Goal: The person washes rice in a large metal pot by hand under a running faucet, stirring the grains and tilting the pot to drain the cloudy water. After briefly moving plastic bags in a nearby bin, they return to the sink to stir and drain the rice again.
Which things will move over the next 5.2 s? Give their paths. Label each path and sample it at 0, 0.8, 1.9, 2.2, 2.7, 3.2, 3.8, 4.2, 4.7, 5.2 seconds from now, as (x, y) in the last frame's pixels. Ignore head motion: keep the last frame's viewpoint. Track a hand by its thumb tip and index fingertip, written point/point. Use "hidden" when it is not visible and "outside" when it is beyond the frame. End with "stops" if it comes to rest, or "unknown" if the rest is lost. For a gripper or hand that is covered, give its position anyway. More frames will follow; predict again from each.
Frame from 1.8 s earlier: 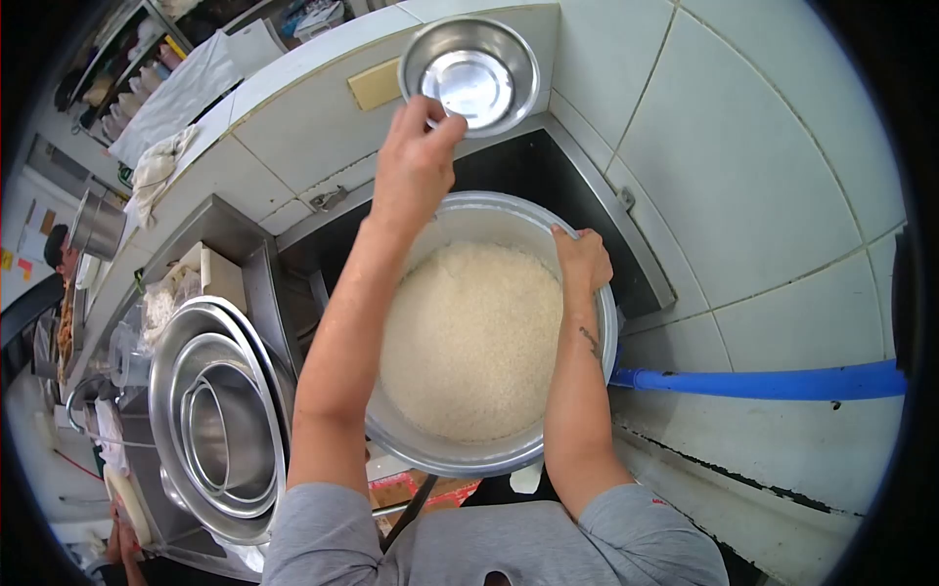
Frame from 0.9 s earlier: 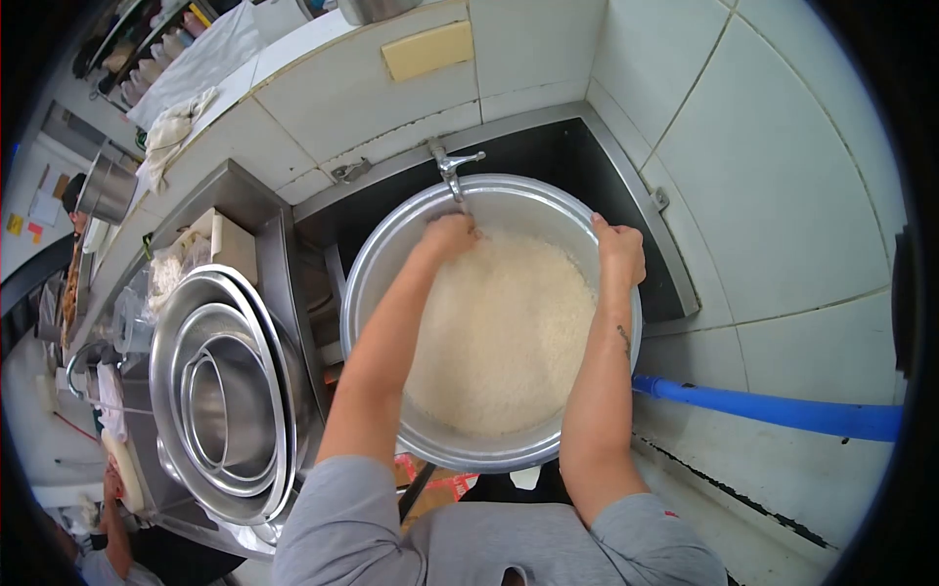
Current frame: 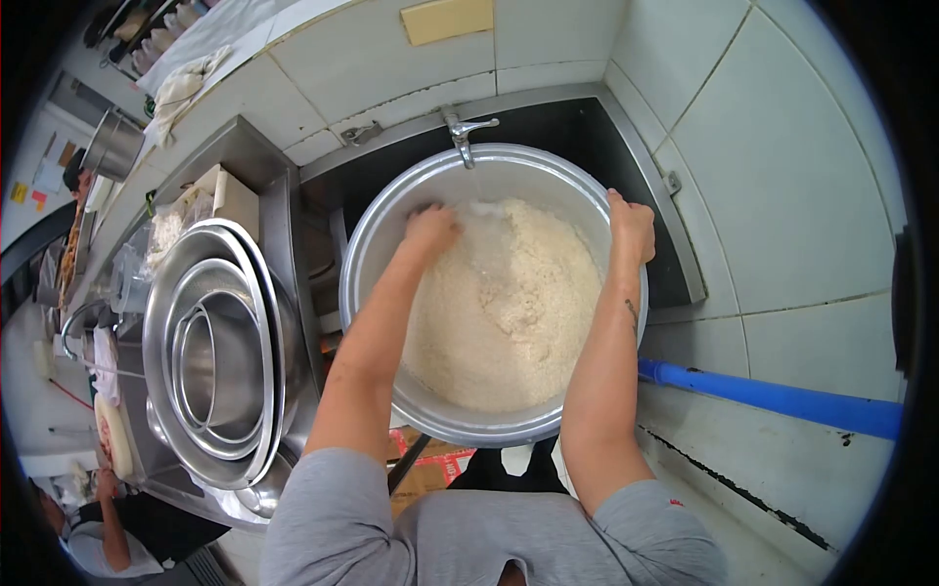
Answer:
white rice: (502, 306) (487, 318) (489, 310) (476, 317) (498, 300) stops
left hand: (466, 235)/(455, 224) (489, 269)/(490, 260) (522, 295)/(523, 284) (469, 270)/(464, 268) (553, 318)/(550, 304) (499, 272)/(478, 256) (508, 336)/(476, 313) (495, 299)/(495, 283) (580, 239)/(562, 238) (528, 343)/(541, 297)

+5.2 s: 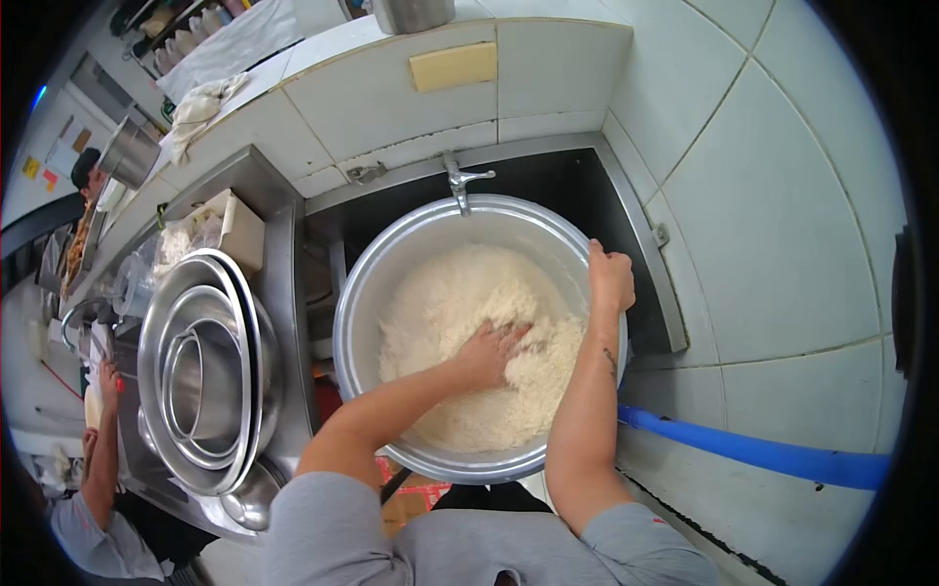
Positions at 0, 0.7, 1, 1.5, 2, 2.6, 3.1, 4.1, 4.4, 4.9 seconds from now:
left hand: (510, 386)/(526, 343) (527, 428)/(526, 383) (534, 336)/(529, 318) (482, 350)/(474, 341) (517, 358)/(518, 325) (477, 380)/(464, 364) (502, 328)/(503, 311) (525, 312)/(513, 303) (472, 309)/(448, 304) (534, 378)/(545, 334)

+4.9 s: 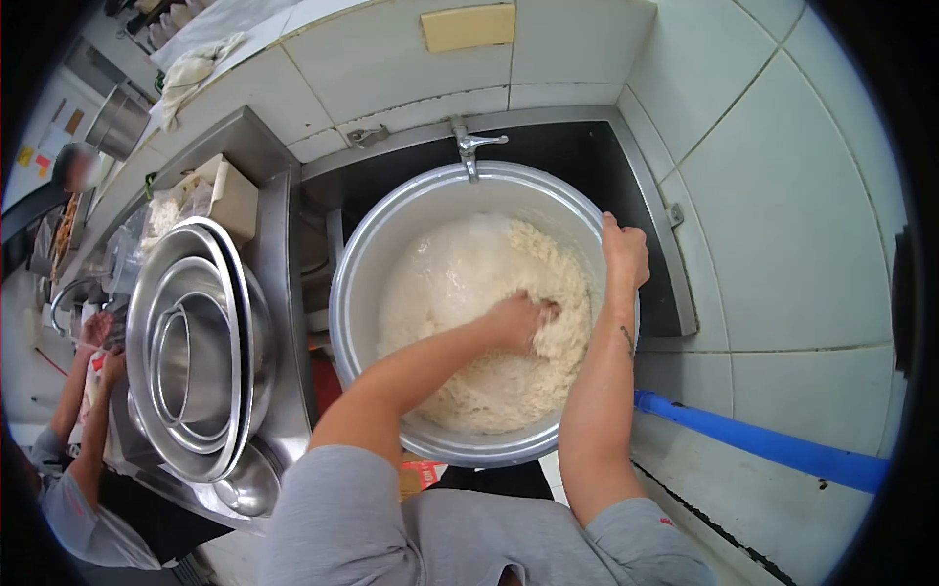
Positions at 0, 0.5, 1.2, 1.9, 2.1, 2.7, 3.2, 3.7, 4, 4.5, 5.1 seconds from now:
large metal pot: (484, 314) (483, 314) (483, 313) (486, 315) (484, 315) (481, 316) (481, 316) (472, 325) (470, 343) (465, 342) (479, 310)
white rice: (487, 324) (487, 328) (488, 330) (489, 327) (491, 333) (487, 345) (470, 361) stops
left hand: (540, 356)/(552, 310) (474, 281)/(450, 275) (511, 300)/(506, 290) (586, 347)/(587, 333) (531, 279)/(529, 272) (498, 306)/(504, 297) (534, 414)/(525, 412) (528, 404)/(521, 401) (512, 400)/(513, 388) (477, 449)/(467, 436) (356, 513)/(348, 497)
right hand: (611, 216)/(621, 236) (609, 215)/(621, 233) (608, 215)/(617, 237) (608, 216)/(621, 234) (611, 216)/(622, 237) (609, 217)/(623, 237) (604, 216)/(625, 231) (580, 383)/(601, 361) (570, 399)/(588, 376) (569, 395)/(583, 378) (588, 357)/(593, 350)

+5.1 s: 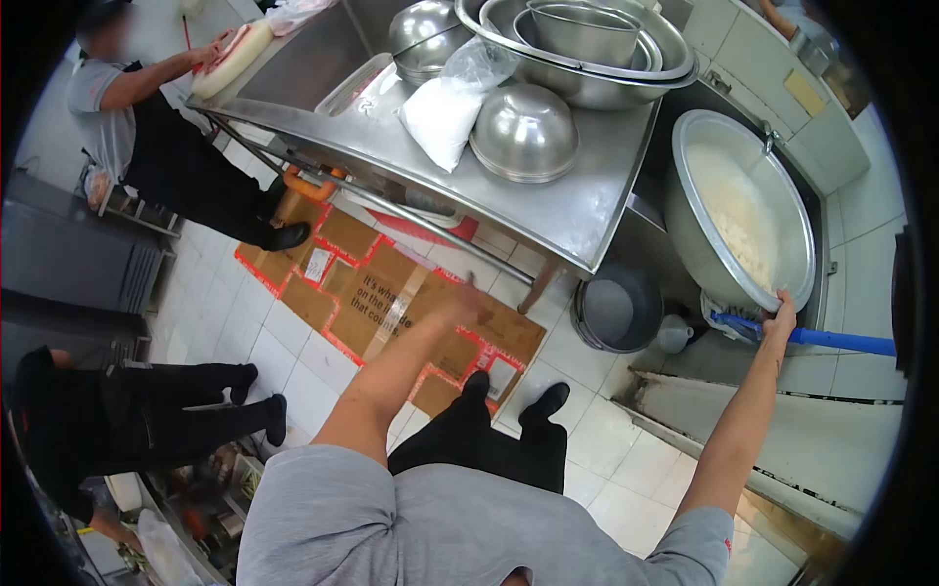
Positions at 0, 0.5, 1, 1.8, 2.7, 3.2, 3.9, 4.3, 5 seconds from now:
large metal pot: (737, 214) (743, 213) (765, 214) (755, 211) (748, 212) (757, 216) (739, 215) stops
red and white plastic bin: (423, 218) (423, 218) (419, 202) (426, 224) (438, 300) stops
translucent gray plastic bag: hidden (417, 223) (417, 223) (417, 223) (417, 223) (430, 311) (404, 316) (420, 322) (429, 323)
left hand: (474, 308)/(482, 286) (441, 262)/(443, 269) (447, 214)/(448, 214) (415, 229)/(424, 230) (388, 306)/(384, 300) (450, 322)/(449, 317) (373, 335)/(375, 323) (388, 365)/(388, 353) (405, 373)/(406, 361)
right hand: (780, 289)/(780, 291) (794, 291)/(794, 295) (813, 292)/(810, 299) (806, 292)/(805, 298) (800, 289)/(800, 294) (810, 292)/(810, 298) (790, 290)/(790, 293) (792, 287)/(793, 289) (790, 296)/(790, 296)

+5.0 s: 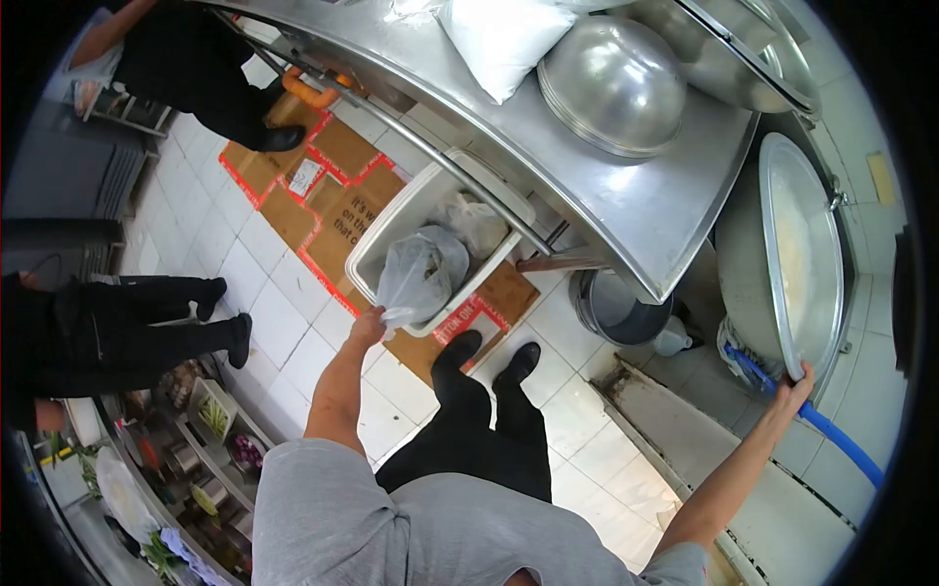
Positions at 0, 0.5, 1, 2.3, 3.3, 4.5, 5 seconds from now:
large metal pot: (785, 259) (784, 261) (784, 260) (815, 280) (795, 262) stops
white rice: (792, 264) (792, 264) (792, 264) (792, 264) (792, 264) (794, 277) (771, 281)
translucent gray plastic bag: (420, 275) (429, 268) (437, 265) hidden hidden hidden hidden
left hand: (381, 323)/(384, 309) (425, 310)/(427, 301) (482, 314)/(480, 307) (764, 272)/(761, 265) (802, 146)/(783, 139) (777, 322)/(771, 300) (773, 222)/(763, 214)
right hand: (805, 361)/(804, 360) (802, 360)/(801, 360) (796, 357)/(794, 357) (801, 365)/(808, 363) (841, 282)/(846, 296) (847, 292)/(843, 301) (850, 295)/(842, 302)

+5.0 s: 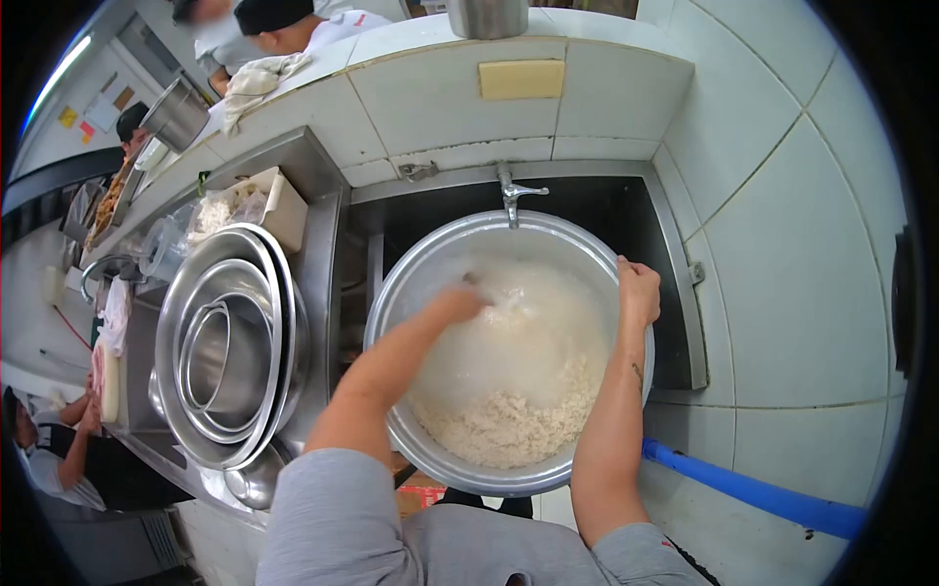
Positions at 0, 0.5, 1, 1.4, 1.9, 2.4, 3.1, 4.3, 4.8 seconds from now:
white rice: (509, 384) (513, 376) (516, 371) (517, 367) (522, 353) (516, 358) (517, 358) (513, 355) (511, 349)
left hand: (484, 311)/(480, 306) (501, 381)/(498, 395) (541, 326)/(541, 326) (458, 339)/(443, 350) (595, 385)/(584, 377) (505, 364)/(492, 338) (539, 321)/(524, 302) (510, 366)/(492, 357) (572, 344)/(567, 338)

